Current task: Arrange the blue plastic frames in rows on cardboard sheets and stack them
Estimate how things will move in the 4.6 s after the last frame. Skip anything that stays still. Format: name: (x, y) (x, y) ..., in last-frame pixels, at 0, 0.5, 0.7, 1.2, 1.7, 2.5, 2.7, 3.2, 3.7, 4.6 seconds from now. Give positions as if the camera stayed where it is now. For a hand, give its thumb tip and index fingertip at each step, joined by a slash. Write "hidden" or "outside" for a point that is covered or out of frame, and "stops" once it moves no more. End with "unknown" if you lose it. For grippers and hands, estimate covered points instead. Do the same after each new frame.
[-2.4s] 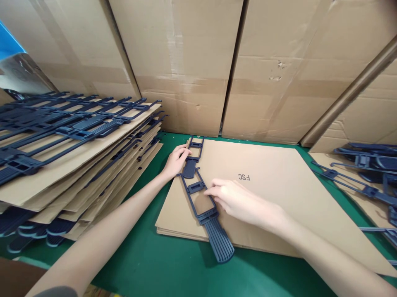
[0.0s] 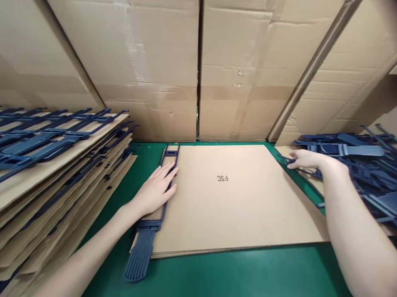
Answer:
blue plastic frame: (313, 173) (313, 167) (312, 156) (241, 180) (229, 186) (229, 189) (229, 189) (229, 190) (230, 187) (224, 180)
right hand: (289, 162)/(286, 158) (292, 159)/(290, 153) (292, 144)/(297, 136) (226, 162)/(227, 159) (218, 166)/(218, 169) (218, 167)/(217, 171) (218, 167)/(217, 171) (219, 168)/(217, 170) (221, 165)/(220, 162) (216, 173)/(213, 175)

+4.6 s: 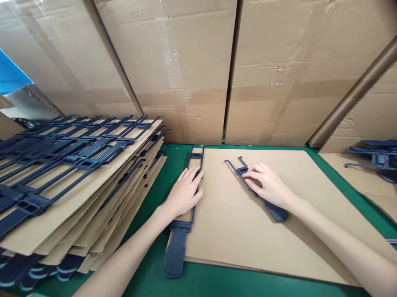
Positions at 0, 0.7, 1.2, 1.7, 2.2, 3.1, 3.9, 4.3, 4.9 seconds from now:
blue plastic frame: (256, 188) (213, 173) stops
right hand: (247, 179)/(242, 180) (211, 167)/(210, 170) (207, 173)/(206, 169) (207, 174)/(205, 169) (207, 174)/(204, 166) (206, 174)/(204, 167) (382, 170)/(395, 161) outside (384, 143)/(395, 132)

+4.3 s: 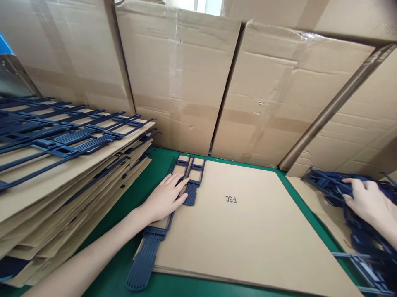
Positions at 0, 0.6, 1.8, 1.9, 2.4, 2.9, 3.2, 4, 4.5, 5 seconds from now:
blue plastic frame: (354, 202) (339, 176) (191, 231) (189, 234) (191, 235) (219, 233) (226, 231) (195, 250) (187, 235) (189, 230)
left hand: (186, 194)/(190, 180) (185, 193)/(188, 187) (184, 192)/(188, 188) (184, 193)/(188, 187) (184, 193)/(188, 187) (181, 195)/(188, 188) (183, 195)/(188, 188) (183, 192)/(189, 185) (184, 193)/(188, 181) (186, 193)/(188, 181)
right hand: (342, 191)/(343, 184) (327, 172)/(334, 165) (199, 224)/(205, 223) (199, 225)/(207, 230) (197, 215)/(188, 209) (220, 207)/(213, 205) (235, 209)/(231, 210) (197, 228)/(195, 223) (191, 216)/(191, 213) (191, 213)/(190, 208)

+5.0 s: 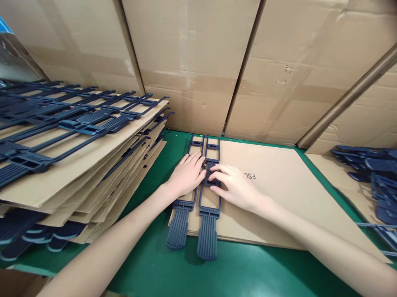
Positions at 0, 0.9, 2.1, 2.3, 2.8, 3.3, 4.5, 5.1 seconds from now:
blue plastic frame: hidden hidden hidden hidden hidden outside outside (352, 148)
right hand: (212, 186)/(211, 183) (208, 188)/(206, 169) (206, 185)/(204, 168) (206, 186)/(205, 168) (256, 166)/(251, 159) (390, 209)/(382, 198) outside (347, 140)/(354, 134)

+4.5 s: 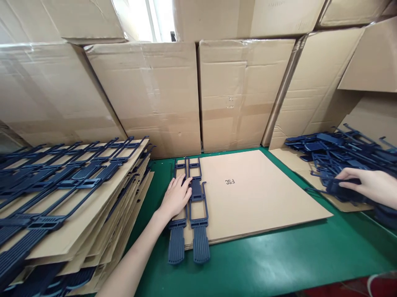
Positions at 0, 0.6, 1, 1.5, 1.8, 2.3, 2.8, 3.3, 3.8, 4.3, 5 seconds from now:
blue plastic frame: (338, 183) (283, 146) (221, 171) (223, 173) (221, 174) (213, 171) (212, 173) stops
right hand: (335, 180)/(343, 178) (277, 142)/(281, 137) (217, 161)/(222, 159) (222, 163)/(222, 162) (223, 166)/(221, 166) (219, 166)/(216, 164) (215, 168)/(213, 165) (215, 168)/(214, 165) (212, 172)/(211, 174) (213, 172)/(211, 174) (213, 175)/(209, 175)

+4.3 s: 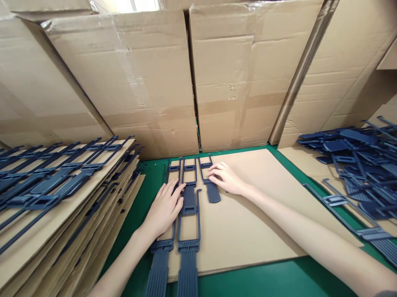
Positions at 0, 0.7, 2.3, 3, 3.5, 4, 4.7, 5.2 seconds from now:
blue plastic frame: (355, 218) (355, 218) (358, 218) (351, 194) (230, 211) (230, 221) (245, 232) (278, 210)
right hand: (210, 178)/(208, 179) (210, 182)/(206, 181) (346, 202)/(345, 201) (356, 226)/(365, 214) (242, 238)/(239, 232) (237, 259)/(233, 253) (256, 268)/(244, 260) (295, 230)/(298, 226)

